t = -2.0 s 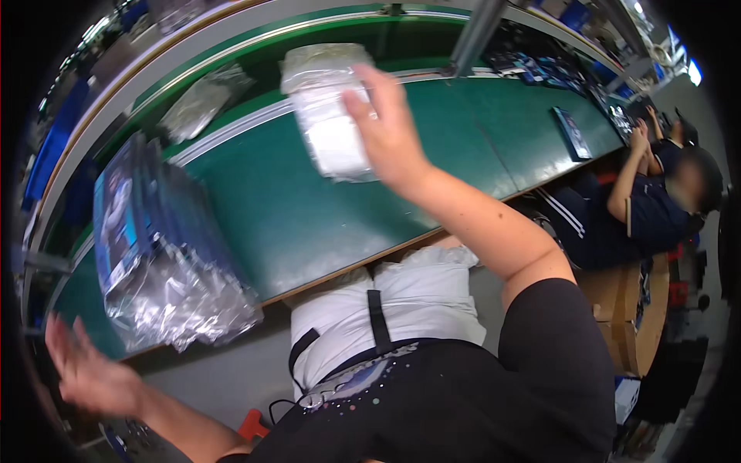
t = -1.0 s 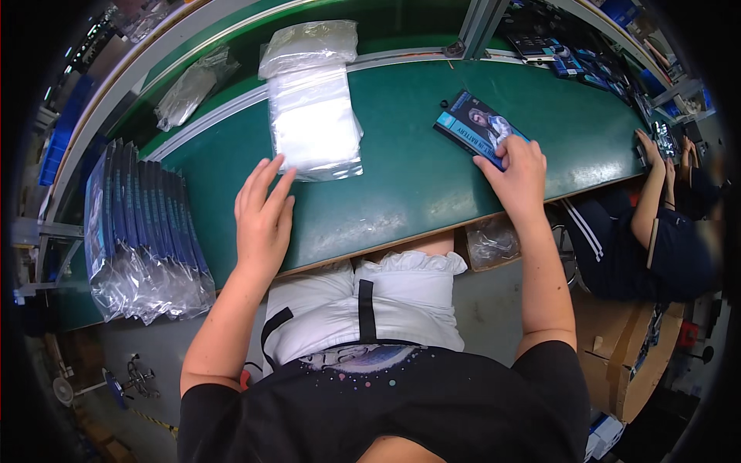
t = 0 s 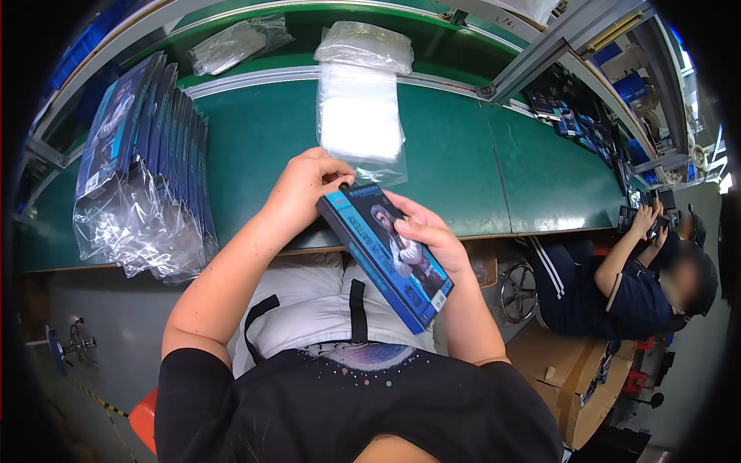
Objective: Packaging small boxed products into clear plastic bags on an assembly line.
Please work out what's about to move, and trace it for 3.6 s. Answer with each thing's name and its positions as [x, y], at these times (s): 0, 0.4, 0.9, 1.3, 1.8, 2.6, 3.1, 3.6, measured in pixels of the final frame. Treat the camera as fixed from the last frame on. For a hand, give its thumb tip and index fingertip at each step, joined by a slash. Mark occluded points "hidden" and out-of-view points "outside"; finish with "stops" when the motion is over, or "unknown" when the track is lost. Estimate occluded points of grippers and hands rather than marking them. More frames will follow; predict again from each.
blue battery box: [386, 255] [392, 257] [387, 249] [389, 245] [343, 231] [403, 212] [336, 222] [114, 143]
clear plastic bag: [362, 130] [364, 137] [362, 142] [383, 173] [328, 182] [404, 207] [333, 223] [116, 154]
left hand: [345, 180]/[348, 173] [342, 187]/[344, 180] [331, 188]/[340, 178] [347, 217]/[355, 209] [325, 173]/[337, 171] [362, 229]/[380, 217] [282, 258]/[300, 207] [133, 128]/[115, 106]
right hand: [398, 223]/[378, 199] [405, 229]/[393, 202] [402, 224]/[402, 193] [407, 223]/[412, 212] [388, 287]/[393, 219] [347, 294]/[336, 261] [444, 203]/[438, 200] [444, 197]/[438, 188]

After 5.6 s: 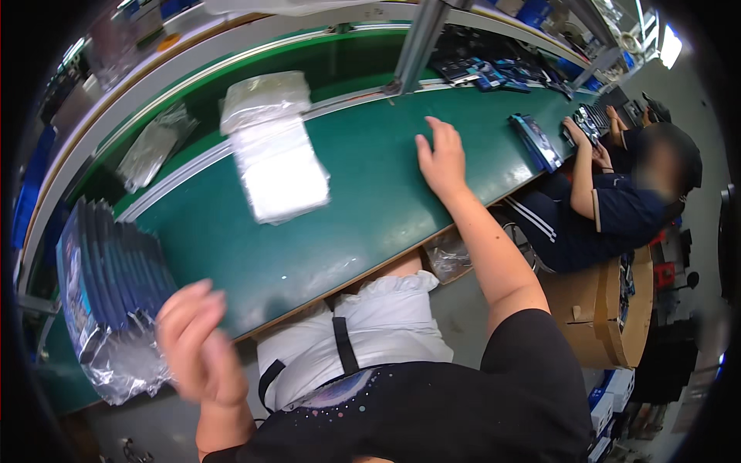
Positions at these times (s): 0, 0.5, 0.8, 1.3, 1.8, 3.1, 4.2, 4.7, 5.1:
blue battery box: [536, 139] [535, 142] [510, 137] [429, 154] [407, 188] [333, 261] [324, 303] [277, 211] [278, 210]
blue battery box: [529, 147] [527, 150] [501, 147] [433, 179] [424, 166] stops
clear plastic bag: hidden hidden hidden [280, 171] [277, 168] [305, 197] [347, 288] [289, 223] [285, 232]
left hand: [193, 374]/[185, 339] [289, 270]/[278, 246] [289, 266]/[279, 241] [272, 218]/[279, 198] [279, 207]/[281, 193] [297, 247]/[299, 226] [296, 237]/[349, 246] [249, 236]/[285, 210] [241, 241]/[269, 215]
right hand: [416, 139]/[425, 119] [541, 141]/[557, 141] [514, 139]/[521, 144] [431, 163]/[444, 123] [445, 152]/[405, 157] [355, 231]/[355, 210] [358, 279]/[330, 254] [346, 261]/[333, 294] [323, 315]/[321, 310]

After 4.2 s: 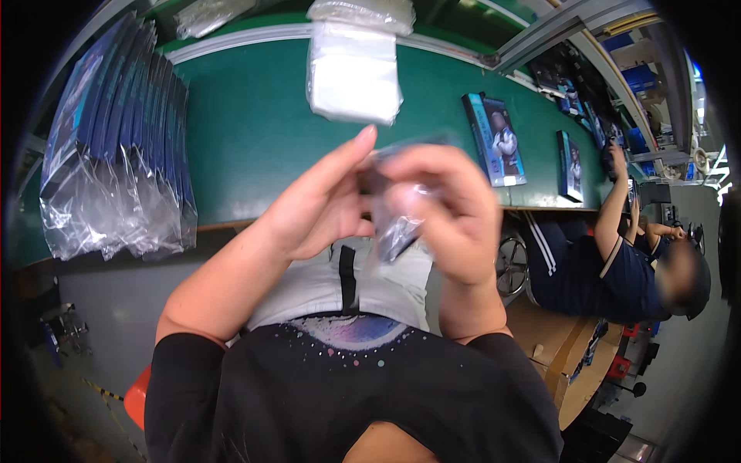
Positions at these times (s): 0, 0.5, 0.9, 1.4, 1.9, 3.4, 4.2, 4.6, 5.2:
blue battery box: [396, 203] [353, 98] [356, 98] [356, 137] [335, 175] hidden hidden hidden hidden
blue battery box: [494, 139] [494, 139] [494, 139] [494, 139] [494, 139] [487, 136] [460, 136] [498, 158] [381, 175]
clear plastic bag: [396, 208] [346, 124] [345, 126] [347, 144] [329, 180] [49, 125] [49, 125] [49, 125] hidden
left hand: [358, 135]/[403, 171] [299, 118]/[346, 111] [289, 118]/[333, 105] [286, 176]/[320, 135] [251, 228]/[282, 151] [244, 111]/[226, 88] [265, 119]/[269, 93] [326, 107]/[344, 95] [334, 114]/[343, 105]
right hand: [411, 204]/[396, 164] [395, 184]/[360, 214] [342, 231]/[341, 225] [474, 168]/[462, 154] [465, 163]/[459, 144] [459, 132]/[513, 125] [437, 138]/[488, 117] [531, 142]/[478, 126] [398, 144]/[376, 116]

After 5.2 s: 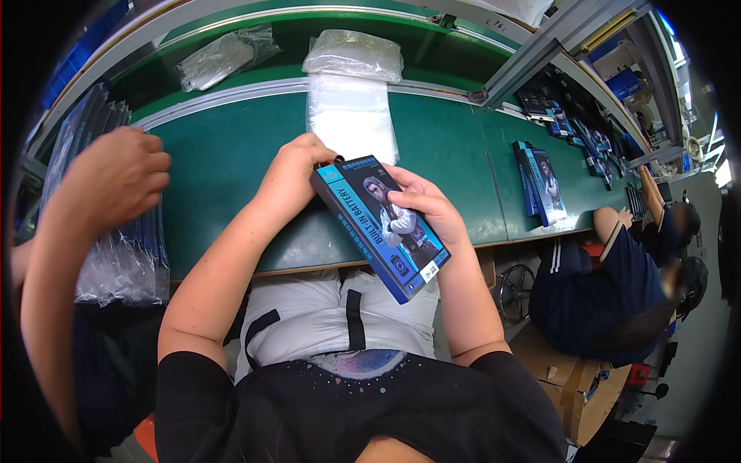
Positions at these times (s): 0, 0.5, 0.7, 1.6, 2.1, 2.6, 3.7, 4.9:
blue battery box: [381, 227] [383, 225] [380, 232] [337, 224] [450, 244] [233, 145] [211, 177] [211, 177]
blue battery box: [544, 183] [544, 183] [544, 183] [544, 183] [544, 183] [541, 176] [456, 217] [378, 219]
clear plastic bag: [351, 123] [351, 124] [351, 126] [307, 168] [449, 232] [223, 145] [207, 196] [207, 196]
left hand: [333, 169]/[341, 160] [326, 170]/[338, 159] [321, 172]/[340, 153] [311, 160]/[328, 157] [373, 213]/[406, 232] [238, 187]/[233, 135] [339, 154]/[351, 141] [322, 165]/[329, 155]
right hand: [394, 198]/[373, 169] [395, 201]/[394, 172] [396, 206]/[396, 177] [373, 267]/[379, 205] [469, 217]/[484, 188] [523, 158]/[546, 137] [470, 202]/[452, 173] [390, 194]/[388, 166]

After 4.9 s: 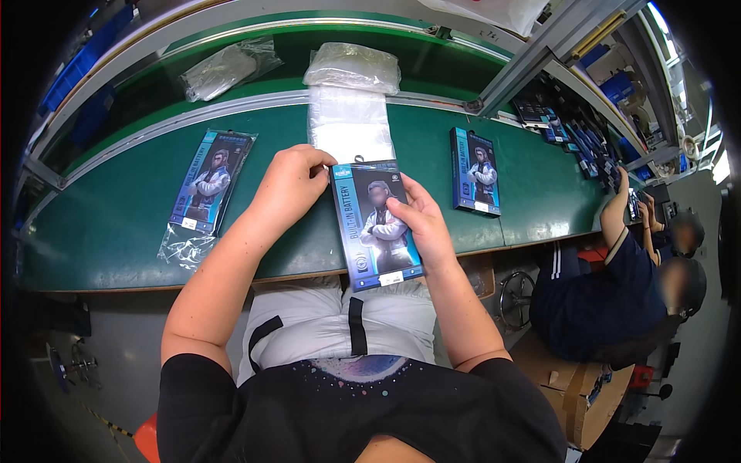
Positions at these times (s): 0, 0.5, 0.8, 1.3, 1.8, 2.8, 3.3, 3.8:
blue battery box: [212, 182] [212, 182] [212, 182] [212, 182] [212, 182] [212, 182] [220, 206] [207, 238]
blue battery box: [377, 225] [376, 233] [335, 210] [498, 265] [372, 221] [202, 190] [212, 180] [208, 188]
blue battery box: [475, 171] [475, 171] [475, 171] [475, 171] [475, 171] [475, 171] [468, 169] [455, 196]
clear plastic bag: [206, 198] [206, 198] [206, 198] [206, 198] [206, 198] [206, 198] [214, 228] [199, 259]
clear plastic bag: [351, 133] [362, 172] [316, 175] [486, 255] [359, 229] [199, 204] [208, 197] [206, 205]
left hand: [324, 174]/[331, 164] [336, 188]/[341, 176] [309, 161]/[328, 161] [352, 277]/[379, 261] [313, 254]/[342, 208] [216, 224]/[212, 180] [232, 186]/[199, 140] [297, 178]/[292, 136]
right hand: [389, 201]/[387, 175] [395, 218]/[404, 225] [374, 281]/[385, 194] [507, 232]/[524, 221] [427, 247]/[443, 210] [446, 179]/[439, 186] [444, 169]/[489, 156] [433, 203]/[471, 174]

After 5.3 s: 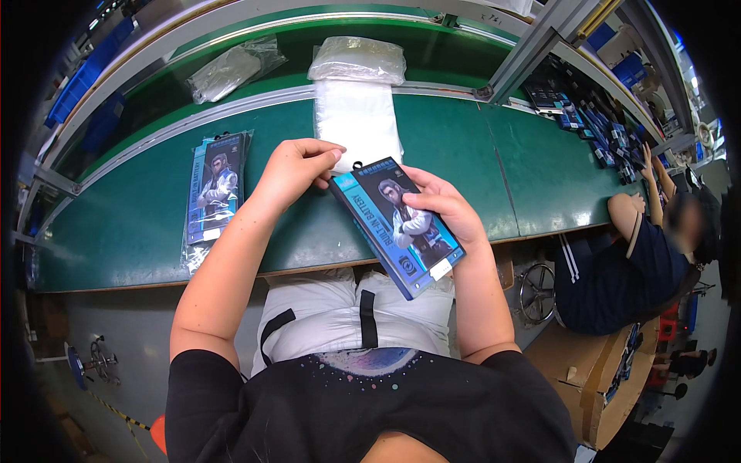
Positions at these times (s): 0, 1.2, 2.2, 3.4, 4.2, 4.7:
blue battery box: [397, 227] [358, 183] [395, 216] [221, 183] [199, 179] [178, 183]
blue battery box: hidden hidden hidden hidden [611, 206] [599, 194]
clear plastic bag: [357, 130] [327, 140] [375, 228] [222, 200] [196, 195] [178, 204]
left hand: [336, 159]/[342, 152] [348, 160]/[367, 159] [337, 198]/[366, 189] [244, 199]/[183, 157] [201, 210]/[173, 153] [198, 200]/[153, 167]
right hand: [405, 194]/[385, 168] [390, 234]/[408, 165] [470, 164]/[457, 164] [461, 168]/[451, 172] [452, 171]/[442, 175] [580, 165]/[594, 164]

